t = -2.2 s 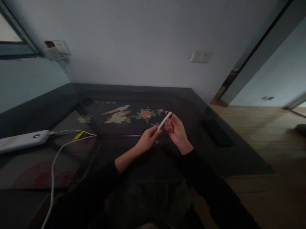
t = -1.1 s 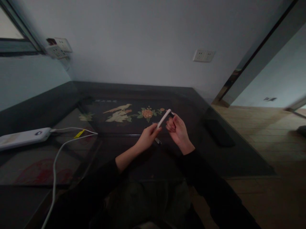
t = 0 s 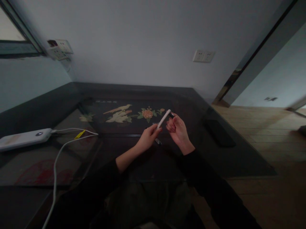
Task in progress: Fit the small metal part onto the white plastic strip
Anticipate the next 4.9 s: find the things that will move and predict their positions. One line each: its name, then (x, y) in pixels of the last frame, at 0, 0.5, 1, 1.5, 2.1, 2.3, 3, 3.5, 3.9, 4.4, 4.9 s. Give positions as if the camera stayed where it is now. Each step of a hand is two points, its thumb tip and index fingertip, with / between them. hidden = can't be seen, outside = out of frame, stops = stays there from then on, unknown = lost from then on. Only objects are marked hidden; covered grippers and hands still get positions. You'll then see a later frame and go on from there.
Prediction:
white plastic strip: (163, 120) (168, 123) (163, 120) (168, 123) (145, 114) (142, 118) (144, 122) (143, 123) (134, 132) stops
small dark metal part: (171, 115) (171, 115) (171, 115) (171, 114) (172, 114) (171, 115) (168, 116) (164, 118) (157, 123) stops
left hand: (161, 129)/(159, 133) (166, 134)/(164, 138) (162, 129)/(160, 134) (166, 133)/(165, 138) (146, 116)/(149, 121) (143, 120)/(144, 123) (141, 125)/(143, 123) (140, 122)/(143, 120) (156, 129)/(159, 123) (156, 127)/(157, 125) (156, 126)/(156, 123)
right hand: (174, 117)/(170, 116) (174, 116)/(169, 113) (173, 117)/(169, 115) (175, 115)/(170, 113) (174, 113)/(169, 114) (172, 114)/(168, 115) (169, 115)/(166, 116) (165, 117)/(163, 119) (157, 124)/(156, 125) (158, 122)/(156, 128) (159, 123)/(160, 127)

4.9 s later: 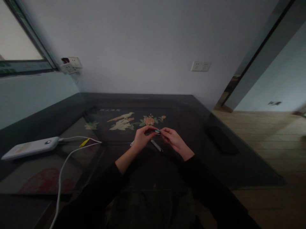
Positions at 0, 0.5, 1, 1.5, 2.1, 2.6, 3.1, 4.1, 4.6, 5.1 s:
small dark metal part: (158, 131) (163, 124) (160, 129) (158, 131) (158, 131) stops
right hand: (160, 131)/(161, 134) (164, 124)/(165, 126) (161, 128)/(161, 129) (160, 129)/(160, 130) (160, 129)/(159, 130) (160, 131)/(159, 131) (159, 134)/(158, 134) stops

